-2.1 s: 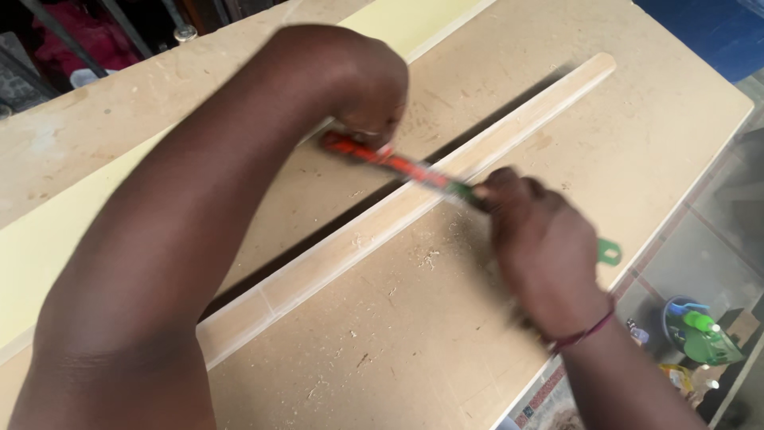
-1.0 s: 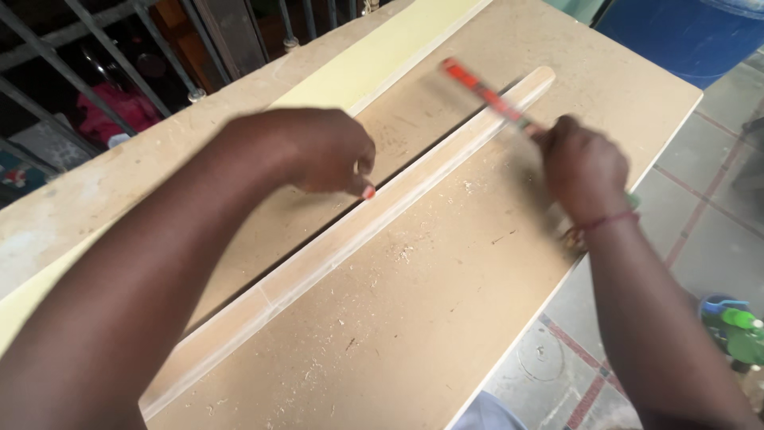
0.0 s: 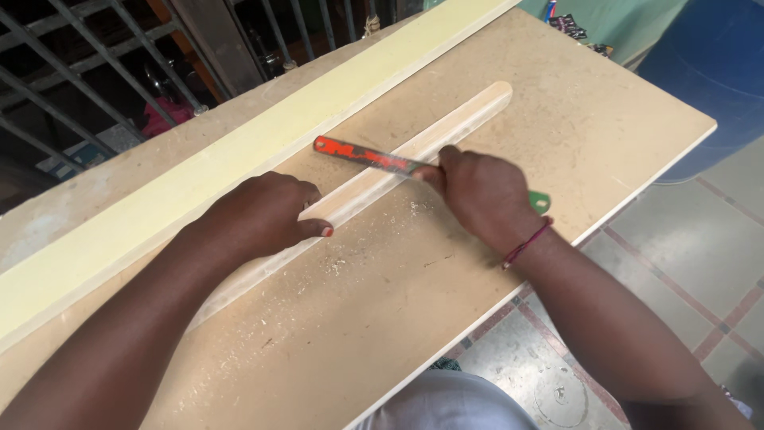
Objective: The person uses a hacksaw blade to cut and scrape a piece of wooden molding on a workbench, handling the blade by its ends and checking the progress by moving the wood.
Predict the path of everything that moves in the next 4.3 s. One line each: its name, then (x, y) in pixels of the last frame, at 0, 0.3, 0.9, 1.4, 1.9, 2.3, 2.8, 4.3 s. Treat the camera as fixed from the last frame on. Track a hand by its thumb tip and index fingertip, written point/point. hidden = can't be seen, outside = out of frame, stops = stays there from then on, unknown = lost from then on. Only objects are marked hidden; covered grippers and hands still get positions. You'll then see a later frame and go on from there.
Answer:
orange and green hacksaw blade: (427, 172) (505, 125) (478, 132) (449, 146) (510, 119) (366, 204) (447, 151) (388, 190)
long pale wooden molding strip: (257, 265) (261, 256) (229, 262) (179, 264) (180, 275) (159, 291) (170, 310) (236, 307)
left hand: (328, 235)/(308, 217) (313, 243)/(299, 215) (247, 262)/(235, 236) (242, 233)/(244, 219) (191, 302)/(176, 267) (180, 312)/(162, 275) (165, 350)/(173, 293) (293, 228)/(260, 223)
right hand: (429, 176)/(459, 178) (502, 121)/(533, 136) (487, 143)/(508, 143) (462, 154)/(481, 156) (511, 116)/(513, 99) (384, 215)/(365, 200) (451, 156)/(457, 133) (395, 215)/(394, 175)

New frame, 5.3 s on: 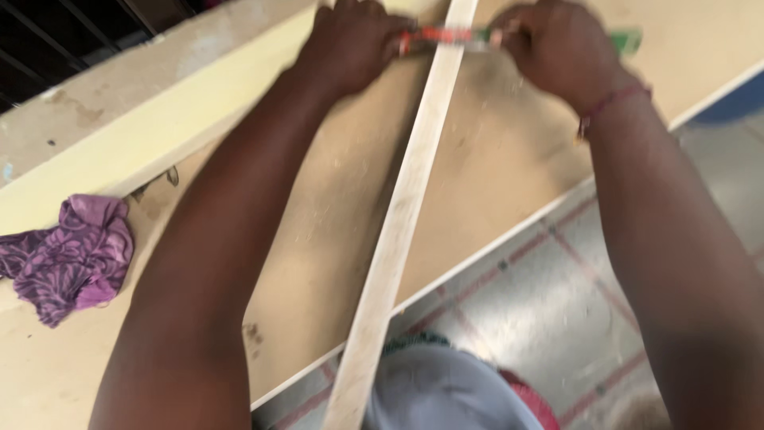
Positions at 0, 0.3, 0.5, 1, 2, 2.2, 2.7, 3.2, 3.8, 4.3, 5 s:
orange and green hacksaw blade: (501, 39) (482, 53) (480, 66) (500, 31) (499, 9) (487, 52) (484, 73) (499, 47) (496, 28) (492, 43) (490, 80)
left hand: (400, 52)/(406, 35) (412, 76)/(402, 52) (412, 80)/(399, 55) (438, 6)/(421, 11) outside (411, 41)/(399, 57) (405, 58)/(393, 73) (414, 32)/(407, 33) (420, 13)/(409, 25) (411, 51)/(397, 68) (418, 71)/(398, 84)
right hand: (496, 39)/(499, 38) (496, 55)/(506, 57) (497, 58)/(508, 63) (508, 21)/(520, 25) (496, 21)/(510, 16) (487, 66)/(502, 63) (484, 80)/(501, 81) (490, 57)/(516, 47) (495, 33)/(510, 33) (493, 61)/(506, 59) (488, 95)/(505, 92)

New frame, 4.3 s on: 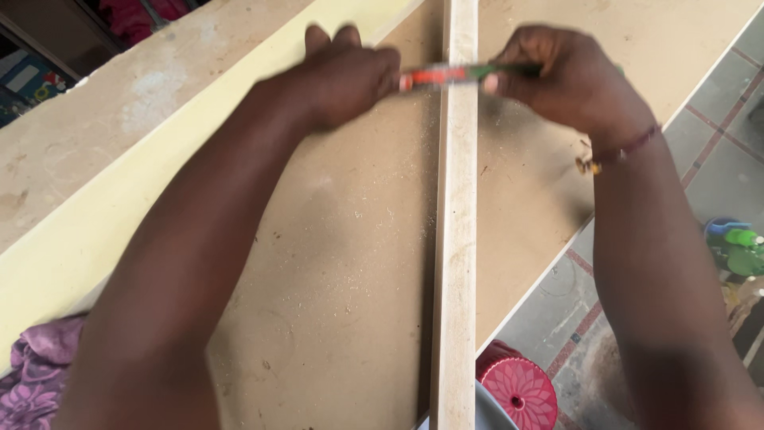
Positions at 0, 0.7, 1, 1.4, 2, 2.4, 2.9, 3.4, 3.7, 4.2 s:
orange and green hacksaw blade: (489, 73) (488, 110) (486, 81) (483, 150) (484, 158) (484, 137) (484, 126) (489, 123) (488, 187) (488, 152)
left hand: (404, 84)/(385, 100) (413, 106)/(388, 117) (407, 76)/(394, 87) (398, 144)/(382, 158) (404, 155)/(386, 169) (408, 129)/(396, 139) (404, 130)/(392, 139) (407, 130)/(393, 135) (411, 189)/(401, 195) (407, 158)/(395, 167)
right hand: (489, 89)/(502, 87) (486, 126)/(501, 120) (481, 94)/(499, 90) (483, 159)/(496, 152) (485, 169)/(493, 160) (484, 148)/(498, 142) (480, 143)/(493, 136) (481, 132)/(498, 121) (489, 197)/(498, 184) (489, 171)/(499, 158)

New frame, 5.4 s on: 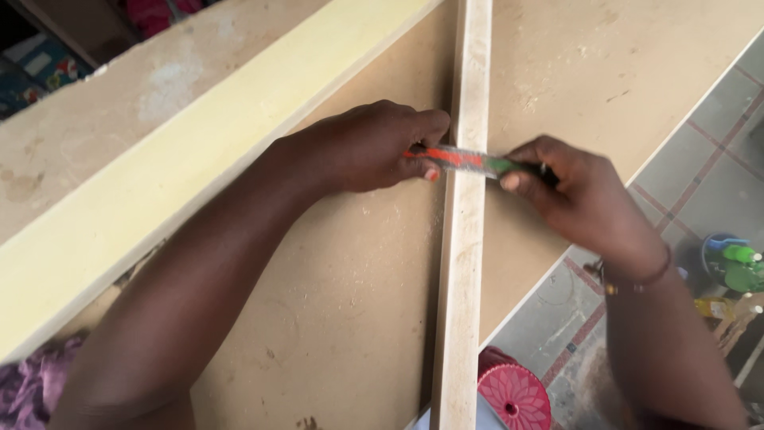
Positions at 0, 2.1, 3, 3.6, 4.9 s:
orange and green hacksaw blade: (499, 166) (507, 27) (501, 23) (502, 111) (521, 3)
left hand: (440, 165)/(433, 156) (459, 15)/(439, 17) (462, 11)/(447, 0) (450, 120)/(426, 116) (479, 34)/(451, 30)

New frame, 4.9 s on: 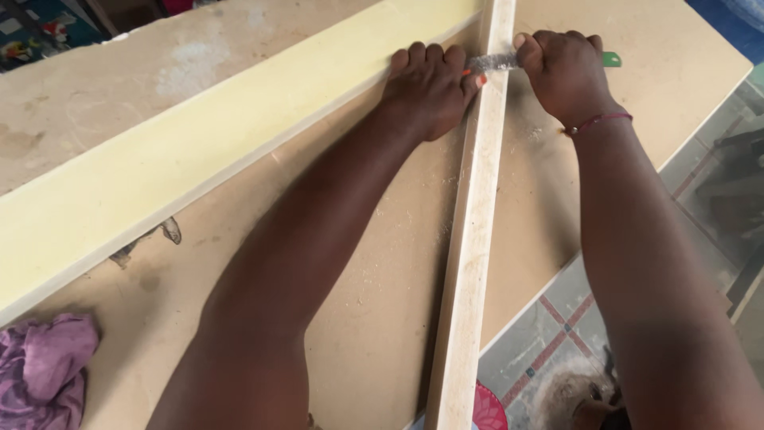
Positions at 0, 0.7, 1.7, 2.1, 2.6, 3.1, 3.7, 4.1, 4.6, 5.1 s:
orange and green hacksaw blade: (513, 61) (513, 175) (494, 207) (493, 216) (496, 116) (471, 193) (483, 98) (471, 171) (473, 133) (467, 248)
left hand: (476, 82)/(451, 76) (443, 225)/(432, 185) (420, 232)/(413, 196) (423, 241)/(409, 202) (458, 109)/(430, 112) (434, 184)/(412, 181) (449, 82)/(417, 91) (426, 163)/(399, 172) (434, 132)/(404, 138) (418, 241)/(382, 237)
right hand: (522, 44)/(533, 75) (516, 152)/(534, 178) (504, 197)/(512, 211) (502, 210)/(514, 217) (504, 113)/(505, 131) (472, 193)/(485, 207) (484, 86)/(488, 107) (473, 168)/(480, 186) (476, 126)/(484, 137) (466, 237)/(480, 237)

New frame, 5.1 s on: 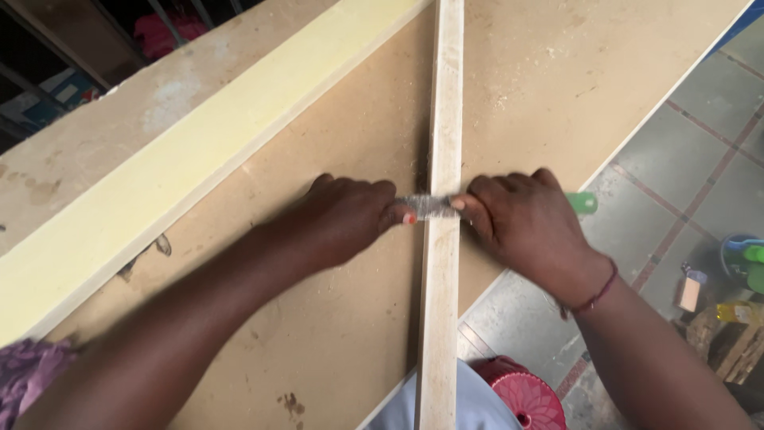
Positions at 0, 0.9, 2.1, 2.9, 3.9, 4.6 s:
orange and green hacksaw blade: (461, 205) (467, 164) (472, 127) (476, 85) (467, 132) (463, 94)
left hand: (410, 206)/(377, 209) (424, 178)/(396, 177) (430, 135)/(410, 145) (440, 79)/(410, 89) (418, 123)/(370, 153) (421, 74)/(377, 111)
right hand: (456, 194)/(475, 193) (472, 153)/(487, 164) (476, 115)/(487, 128) (483, 60)/(496, 88) (469, 113)/(490, 132) (470, 86)/(485, 82)

